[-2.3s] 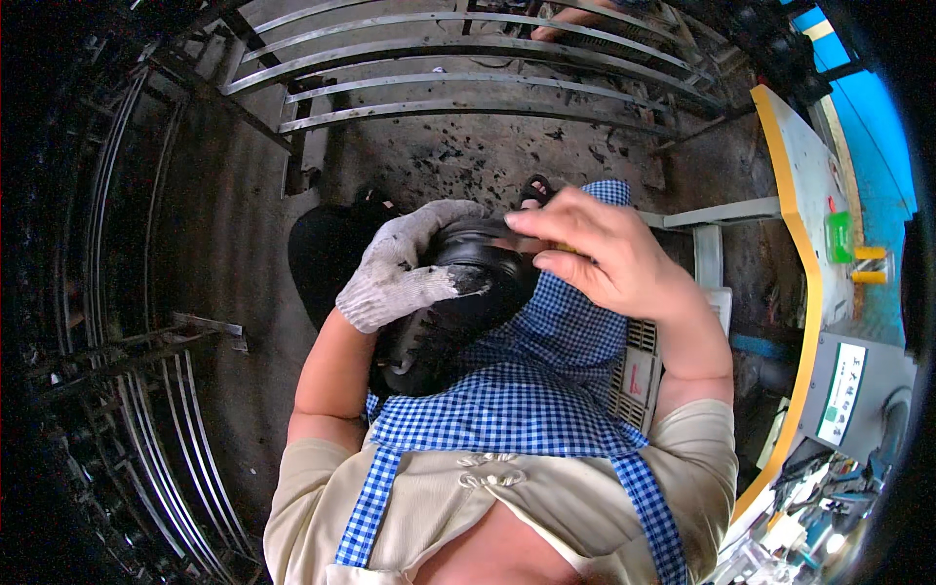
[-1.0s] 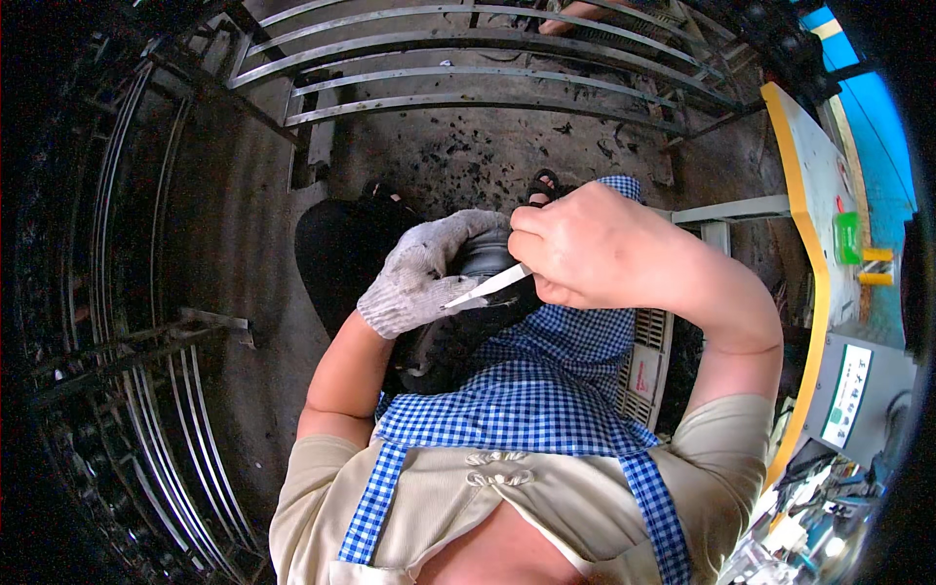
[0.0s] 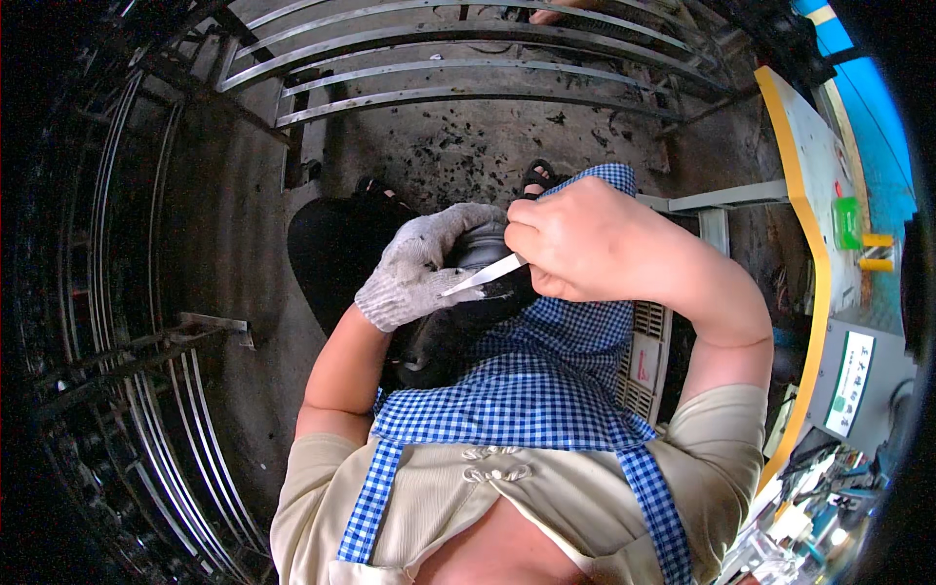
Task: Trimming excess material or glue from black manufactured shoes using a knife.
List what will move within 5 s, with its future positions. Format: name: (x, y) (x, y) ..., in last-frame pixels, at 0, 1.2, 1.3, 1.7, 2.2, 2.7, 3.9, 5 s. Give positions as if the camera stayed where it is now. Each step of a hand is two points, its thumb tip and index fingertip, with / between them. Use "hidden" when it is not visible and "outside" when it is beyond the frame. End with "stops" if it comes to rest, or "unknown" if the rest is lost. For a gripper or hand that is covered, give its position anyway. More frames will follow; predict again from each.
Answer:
black lace-up shoe: (456, 312) (459, 310) (459, 310) (461, 309) (460, 310) (463, 309) (434, 293) (429, 267)
yellow-handled trimming knife: (502, 268) (504, 268) (506, 265) (519, 253) (506, 269) (517, 262) (479, 227) hidden
left hand: (501, 294)/(496, 220) (496, 281)/(495, 218) (495, 286)/(496, 217) (494, 289)/(491, 216) (502, 287)/(496, 221) (501, 292)/(494, 222) (447, 269)/(428, 194) (405, 219)/(387, 165)
right hand: (540, 264)/(538, 246) (545, 257)/(542, 247) (546, 257)/(541, 247) (542, 256)/(540, 246) (539, 267)/(537, 246) (542, 263)/(541, 248) (520, 252)/(486, 229) (625, 206)/(623, 190)

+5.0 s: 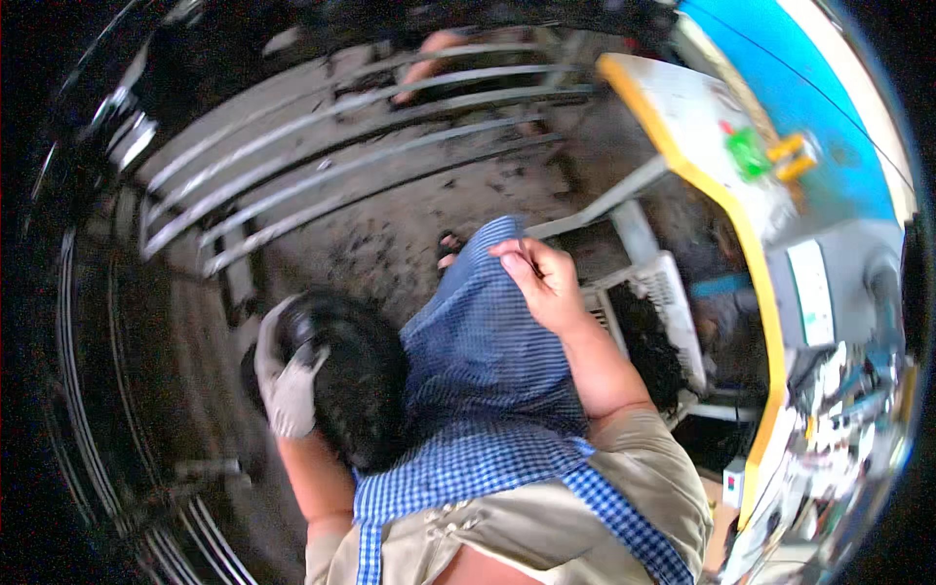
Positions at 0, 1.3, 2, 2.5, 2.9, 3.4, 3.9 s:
yellow-handled trimming knife: hidden hidden (481, 217) (536, 257) (790, 249) (632, 284) (377, 329)
long flat metal file: hidden hidden (392, 259) (394, 278) (749, 174) (786, 166) hidden
left hand: (321, 345)/(293, 302) (324, 348)/(299, 315) (346, 321)/(323, 291) (347, 324)/(324, 292) (332, 328)/(312, 299) (329, 336)/(309, 300) (358, 359)/(327, 310)
right hand: (503, 262)/(498, 248) (780, 179)/(780, 176) (448, 228)/(438, 225) (477, 265)/(467, 254) (776, 217)/(775, 203) (771, 171)/(788, 171) (412, 333)/(381, 325)

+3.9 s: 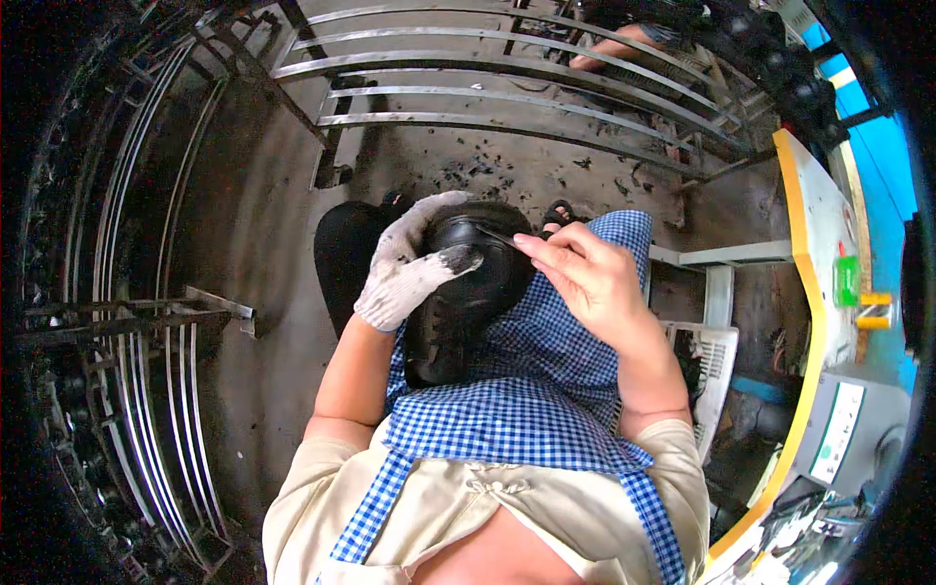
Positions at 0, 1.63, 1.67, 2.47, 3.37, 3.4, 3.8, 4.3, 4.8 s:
black lace-up shoe: (465, 292) (472, 297) (472, 297) (478, 307) (495, 315) stops
yellow-handled trimming knife: (512, 243) (531, 244) (531, 244) (516, 277) (553, 260) (554, 266) (535, 286) (538, 278) (538, 289)
left hand: (476, 261)/(464, 202) (485, 271)/(476, 208) (485, 270)/(475, 208) (516, 282)/(512, 226) (524, 299)/(528, 240) (525, 299)/(528, 240) (537, 303)/(535, 249) stops
right hand: (540, 264)/(522, 240) (577, 268)/(552, 248) (576, 267)/(552, 247) (553, 265)/(551, 255) (570, 277)/(575, 262) (571, 280)/(576, 265) (566, 290)/(572, 274) (570, 282)/(570, 270) (576, 290)/(581, 280)

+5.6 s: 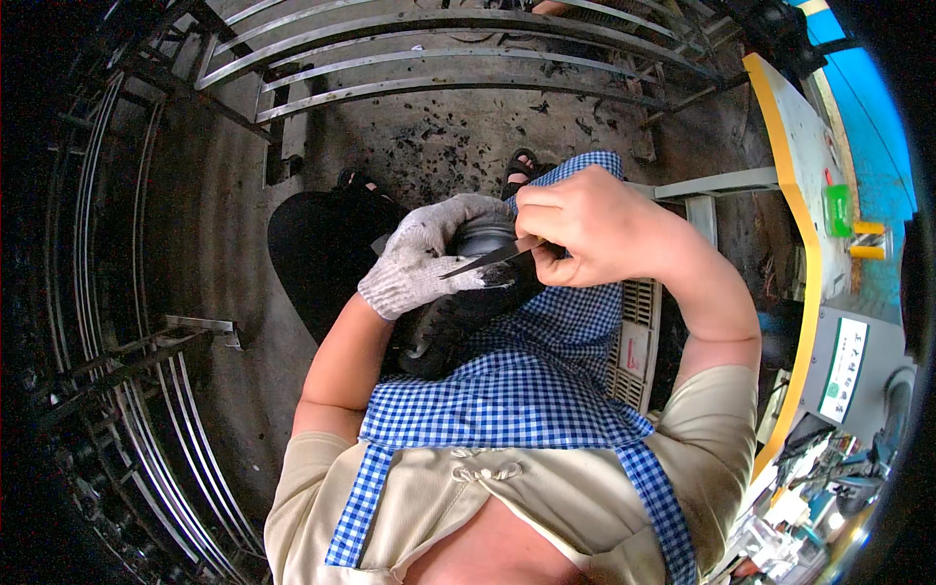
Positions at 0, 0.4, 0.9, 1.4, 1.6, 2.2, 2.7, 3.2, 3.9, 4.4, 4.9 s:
black lace-up shoe: (459, 300) (460, 300) (463, 297) (375, 190) (373, 194) (396, 138) (183, 101) hidden hidden hidden hidden
black lace-up shoe: hidden hidden hidden hidden hidden hidden hidden hidden outside (411, 154) (412, 180)
yellow-handled trimming knife: (503, 253) (517, 235) (531, 218) hidden hidden hidden (478, 124) (489, 119) (468, 129) (503, 153) (459, 156)
left hand: (504, 281)/(498, 215) (503, 281)/(495, 215) (500, 279)/(492, 213) (264, 141)/(299, 127) (259, 158)/(299, 135) (449, 297)/(439, 231) (271, 237)/(236, 222) unknown
right hand: (545, 252)/(539, 238) (541, 249)/(539, 234) (543, 244)/(546, 232) (485, 220)/(476, 223) (476, 226)/(448, 250) (472, 225)/(444, 220) (459, 148)/(456, 140) (473, 131)/(475, 139) (455, 146)/(456, 151) (438, 190)/(460, 122) (493, 188)/(473, 155)

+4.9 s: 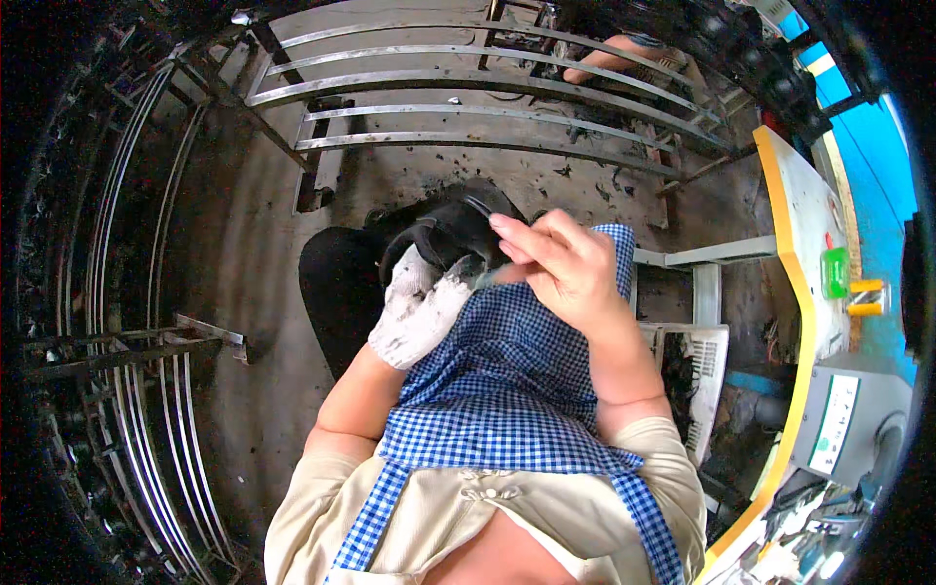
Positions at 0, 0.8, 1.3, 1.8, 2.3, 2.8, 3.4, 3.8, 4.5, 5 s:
black lace-up shoe: (453, 234) (431, 233) (452, 221) (418, 263) (443, 324) (448, 340) (458, 331) (427, 240) (446, 184) (467, 151)
yellow-handled trimming knife: (494, 218) (535, 223) (532, 236) (529, 249) (516, 319) (514, 328) (539, 314) hidden hidden hidden
left hand: (476, 270)/(479, 235) (493, 333)/(487, 313) (373, 229)/(351, 194) (398, 228)/(374, 180) (478, 295)/(478, 237) (492, 320)/(496, 262) (483, 317)/(492, 255) (369, 170)/(371, 151) (390, 237)/(348, 187) (436, 245)/(406, 189)
right hand: (519, 249)/(508, 220) (543, 245)/(521, 218) (529, 277)/(495, 250) (521, 264)/(528, 234) (538, 282)/(511, 265) (543, 307)/(543, 286) (536, 309)/(547, 288) (499, 314)/(487, 280) (498, 225)/(462, 199) (502, 206)/(456, 206)

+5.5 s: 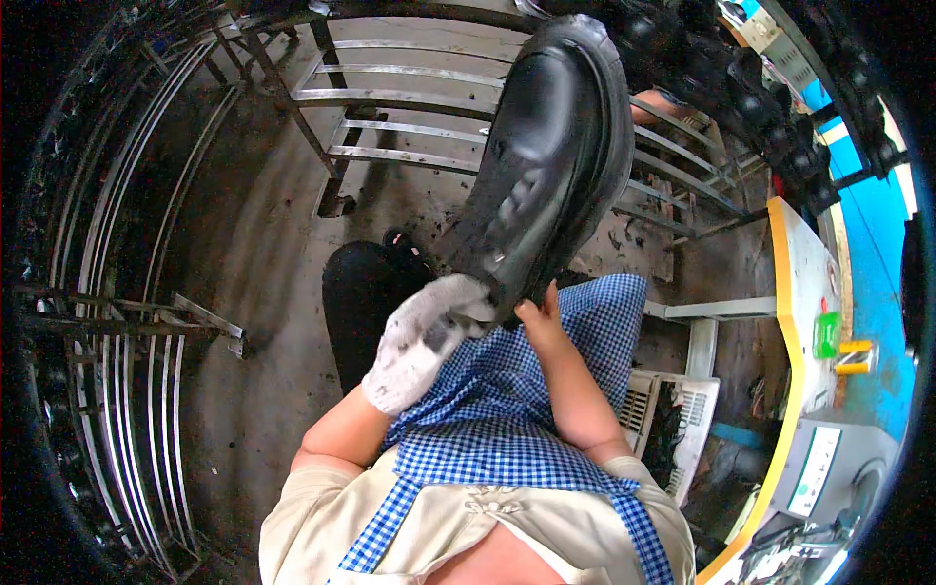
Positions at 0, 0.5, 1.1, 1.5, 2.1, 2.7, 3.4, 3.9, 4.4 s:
black lace-up shoe: (544, 175) (521, 236) (490, 289) (490, 291) (491, 293) (490, 293) (490, 294) (489, 293) (513, 287)
left hand: (454, 316)/(473, 297) (449, 257)/(469, 239) (455, 338)/(496, 296) (458, 337)/(498, 305) (457, 341)/(499, 305) (458, 343)/(501, 305) (457, 341)/(500, 308) (450, 341)/(498, 306) (446, 265)/(472, 257)
right hand: (509, 302)/(520, 259) (574, 292)/(571, 274) (583, 312)/(561, 295) (582, 319)/(556, 301) (583, 315)/(556, 296) (591, 318)/(572, 302) (589, 314)/(560, 297) (582, 310)/(566, 294) (625, 289)/(653, 244)

